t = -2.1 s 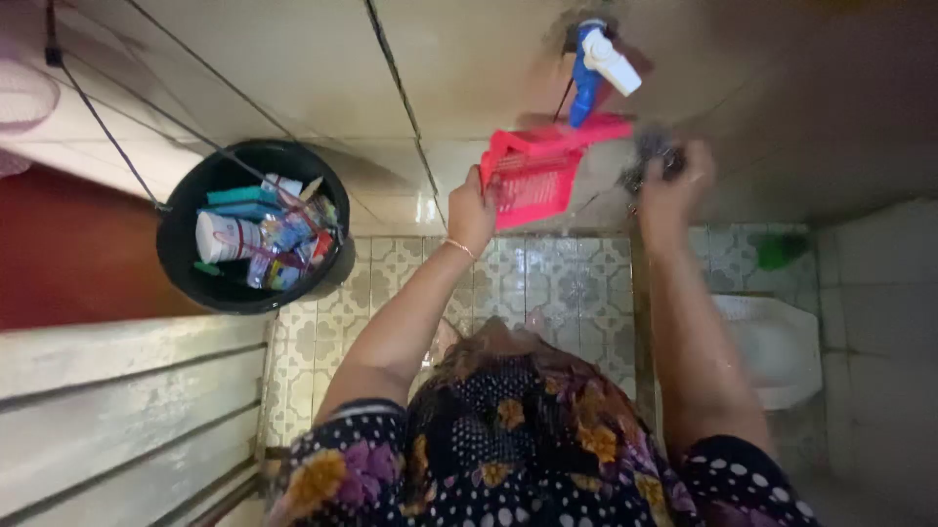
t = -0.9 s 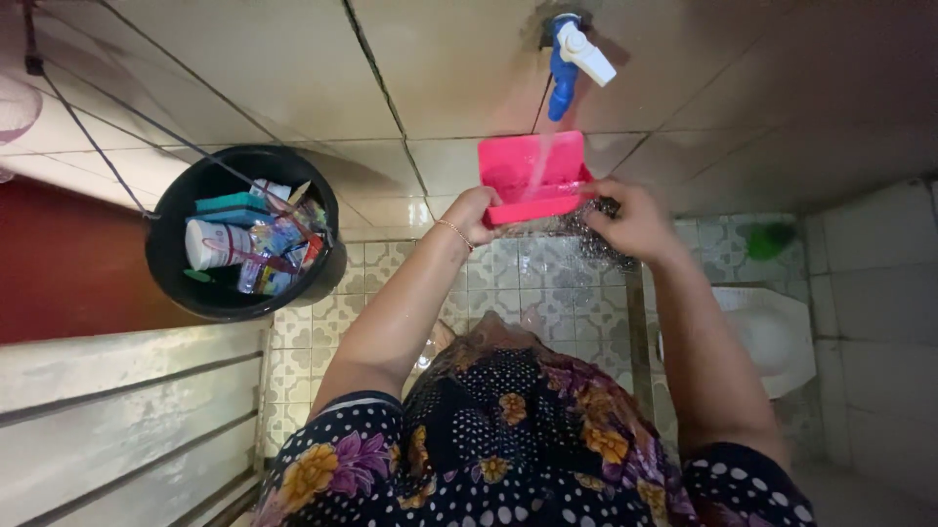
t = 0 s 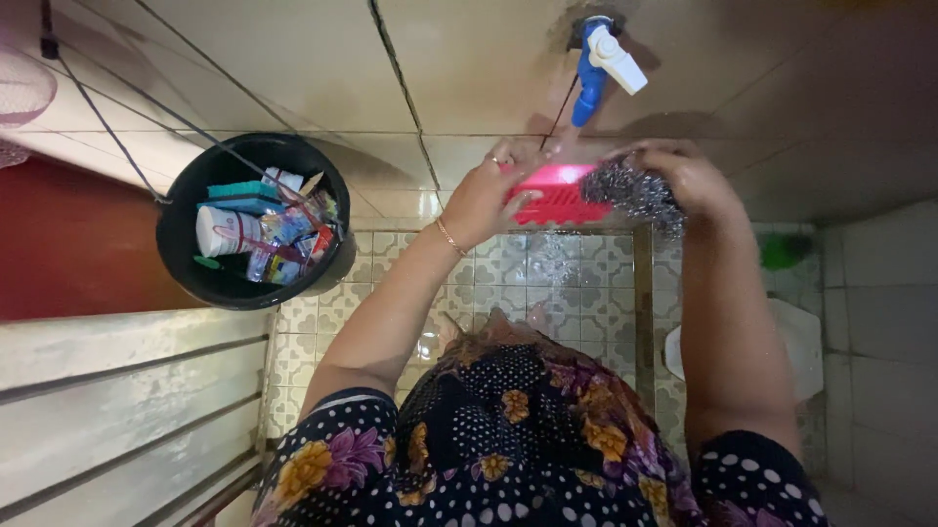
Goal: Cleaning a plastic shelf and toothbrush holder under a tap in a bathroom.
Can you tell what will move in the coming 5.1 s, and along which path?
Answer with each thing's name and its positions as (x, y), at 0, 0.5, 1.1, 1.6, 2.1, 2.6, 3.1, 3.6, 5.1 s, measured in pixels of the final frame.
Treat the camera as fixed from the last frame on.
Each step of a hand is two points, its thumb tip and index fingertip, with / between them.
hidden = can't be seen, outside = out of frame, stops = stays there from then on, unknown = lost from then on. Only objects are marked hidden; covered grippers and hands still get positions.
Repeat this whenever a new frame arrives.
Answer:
pink plastic toothbrush holder shelf: (557, 193) (559, 197) (559, 180) (547, 162) (542, 164) (546, 169) (533, 175) (530, 168) (537, 189)
steel wool scourer: (633, 192) (632, 191) (629, 195) (568, 224) (560, 220) (557, 222) (555, 215) (550, 220) (577, 207)
left hand: (530, 199)/(555, 159) (529, 183)/(551, 158) (535, 178)/(534, 125) (533, 190)/(530, 132) (533, 190)/(531, 137) (527, 191)/(530, 151) (524, 188)/(507, 166) (508, 165)/(492, 142) (537, 193)/(535, 163)
right hand: (634, 162)/(617, 158) (637, 174)/(617, 160) (630, 191)/(605, 167) (562, 169)/(558, 179) (567, 180)/(561, 180) (550, 181)/(560, 179) (562, 189)/(564, 186) (549, 201)/(561, 206) (582, 182)/(565, 161)

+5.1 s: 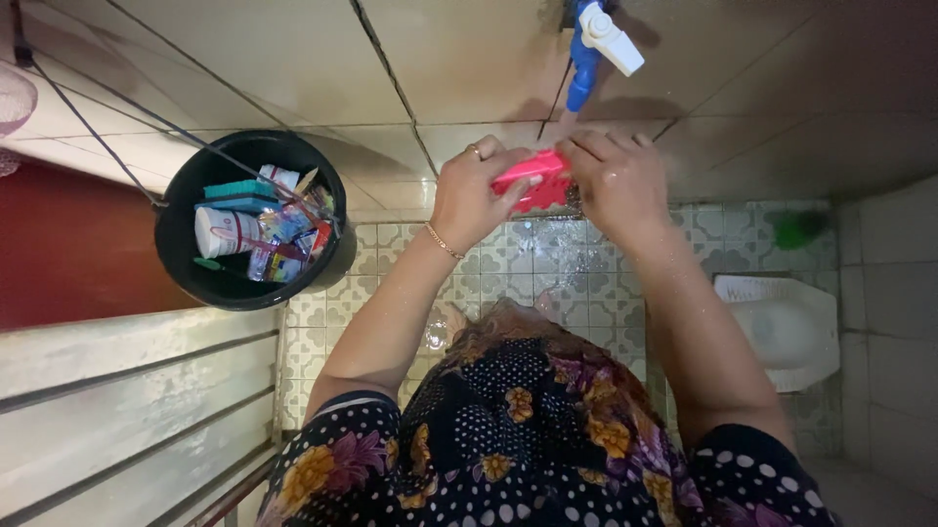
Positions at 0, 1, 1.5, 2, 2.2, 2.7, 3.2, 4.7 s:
pink plastic toothbrush holder shelf: (533, 180) (528, 171) (502, 184) (499, 180) (496, 182) (524, 193) (454, 176) (119, 290)
steel wool scourer: (576, 198) (583, 179) (542, 180) (537, 148) (542, 162) (610, 120) (606, 158) (256, 278)
white tap handle: (611, 41) (611, 41) (611, 41) (611, 41) (611, 41) (601, 41) (591, 29) hidden
left hand: (534, 184)/(531, 153) (499, 190)/(512, 195) (495, 199)/(503, 188) (493, 197)/(501, 186) (486, 200)/(493, 189) (486, 206)/(474, 170) (421, 198)/(396, 153) (40, 333)/(53, 312)
right hand: (581, 171)/(562, 150) (588, 188)/(574, 164) (547, 159)/(558, 161) (531, 138)/(543, 133) (539, 146)/(541, 139) (608, 65)/(618, 30) (589, 116)/(603, 109) (183, 268)/(158, 239)

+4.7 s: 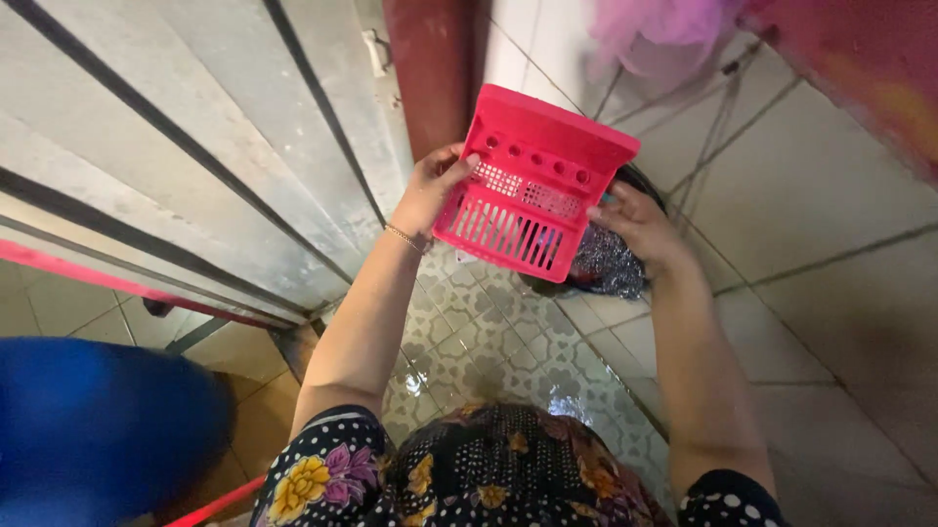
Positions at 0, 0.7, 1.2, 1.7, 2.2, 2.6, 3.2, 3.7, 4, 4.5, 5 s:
pink plastic toothbrush holder shelf: (531, 183) (589, 98) (597, 10) outside outside outside outside outside outside outside outside
steel wool scourer: (608, 261) (622, 195) (599, 130) (585, 76) (617, 60) (635, 50) (619, 67) (620, 67) (612, 95) (597, 129) (556, 182)
left hand: (472, 158)/(477, 152) (541, 70)/(525, 31) outside outside outside outside outside outside outside (598, 4)/outside (511, 100)/(537, 74)
right hand: (587, 214)/(580, 182) (623, 143)/(617, 123) (606, 71)/(602, 53) (601, 7)/(596, 1) outside outside (646, 5)/outside (646, 1)/(637, 5) (646, 16)/(642, 21) (624, 56)/(616, 60) (562, 125)/(555, 113)

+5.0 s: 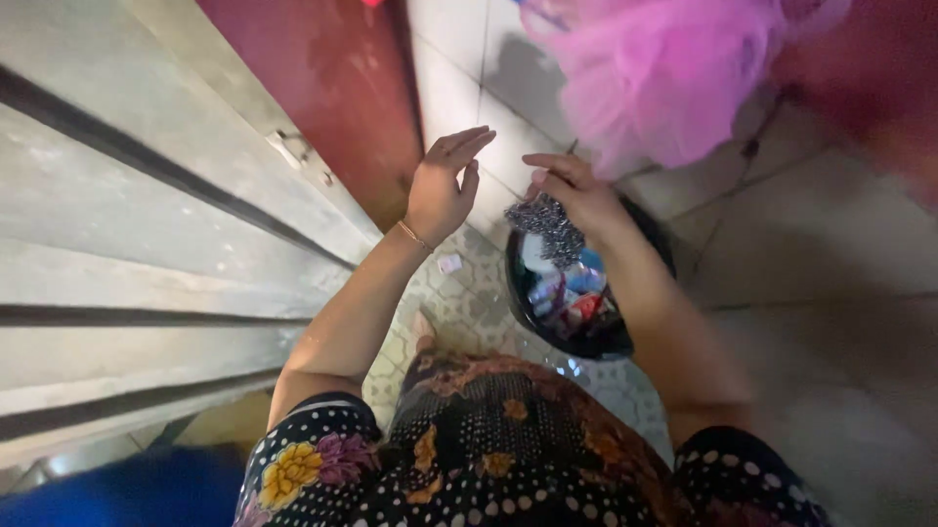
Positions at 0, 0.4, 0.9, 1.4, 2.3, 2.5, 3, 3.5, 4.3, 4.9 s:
steel wool scourer: (545, 227) (583, 313) (550, 326) stops
pink toothbrush: hidden (496, 315) (492, 316) (500, 307) (660, 370) (710, 394) (727, 413) (682, 399) (656, 396) (649, 398)
red toothbrush: hidden hidden (532, 319) (552, 296) (877, 448) outside outside (764, 409) (786, 402) (801, 412)
left hand: (471, 165)/(494, 130) (445, 259)/(466, 237) (484, 310)/(500, 295) (494, 306)/(500, 304) (665, 314)/(671, 306) (718, 329)/(724, 325) (760, 359)/(766, 359) (720, 345)/(729, 349) (689, 348)/(702, 351) (678, 347)/(689, 349)
right hand: (538, 176)/(527, 160) (581, 269)/(581, 247) (536, 311)/(542, 304) (549, 298)/(566, 290) (879, 423)/(920, 437) outside outside (783, 356)/(773, 351) (799, 380)/(789, 387) (822, 361)/(819, 356)

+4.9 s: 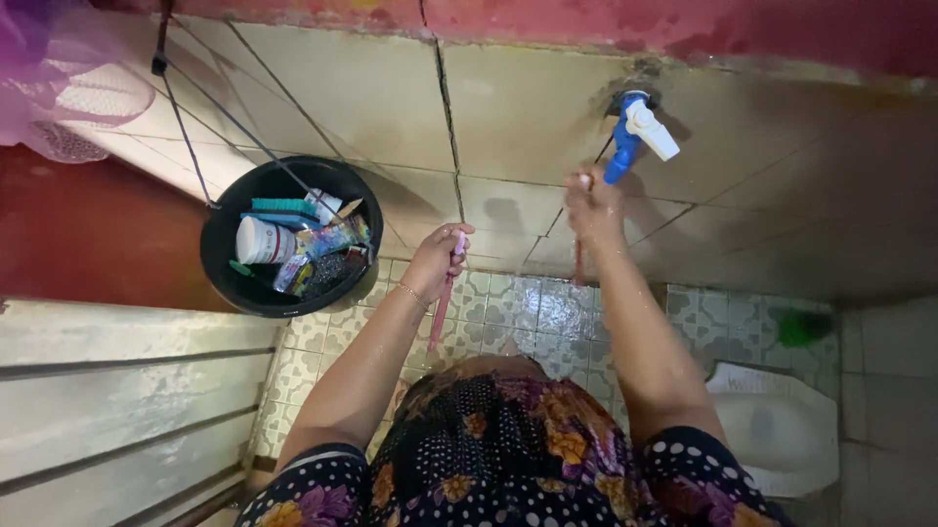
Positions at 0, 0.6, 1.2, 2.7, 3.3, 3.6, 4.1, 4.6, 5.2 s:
pink toothbrush: (446, 293) (442, 300) (445, 300) (491, 287) (543, 240) (548, 246) (556, 241) (564, 235) (557, 228)
red toothbrush: (580, 234) (576, 231) (594, 240) (605, 207) (664, 227) (658, 233) (656, 233) (656, 238) (648, 233)
left hand: (460, 236)/(471, 232) (456, 240)/(468, 238) (461, 244)/(471, 239) (515, 232)/(525, 223) (592, 164)/(593, 189) (595, 184)/(593, 178) (598, 178)/(603, 169) (595, 177)/(597, 153) (577, 181)/(583, 201)
right hand: (571, 182)/(570, 180) (570, 180)/(560, 179) (588, 175)/(581, 195) (600, 201)/(602, 209) (652, 214)/(650, 226) (650, 229)/(645, 220) (647, 225)/(644, 222) (647, 227)/(644, 234) (634, 224)/(633, 230)

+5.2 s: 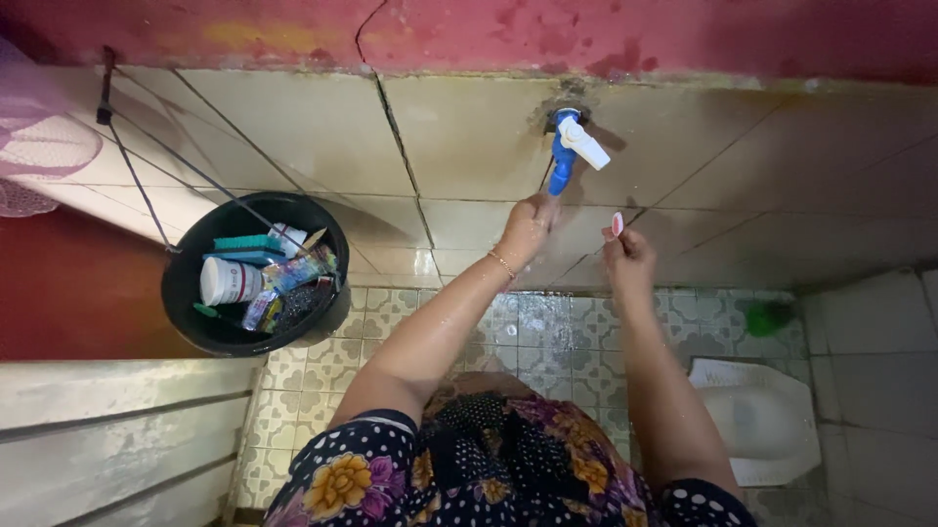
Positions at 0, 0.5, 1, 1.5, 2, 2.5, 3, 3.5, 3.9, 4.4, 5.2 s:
white tap handle: (583, 143) (583, 143) (582, 143) (595, 183) (595, 183) hidden hidden hidden hidden hidden hidden
pink toothbrush: (533, 242) (547, 217) (539, 238) (484, 207) (286, 281) outside outside outside outside outside outside
red toothbrush: (619, 240) (627, 222) (627, 163) (602, 211) (419, 243) (170, 319) outside outside outside outside outside
left hand: (549, 196)/(555, 214) (556, 185)/(556, 166) (545, 215)/(545, 207) (500, 216)/(498, 187) (285, 269)/(269, 240) outside outside outside outside outside outside
right hand: (606, 233)/(604, 238) (614, 214)/(611, 208) (595, 161)/(613, 151) (579, 196)/(592, 219) (408, 245)/(403, 239) (164, 313)/(151, 304) outside outside outside outside outside/(12, 40)

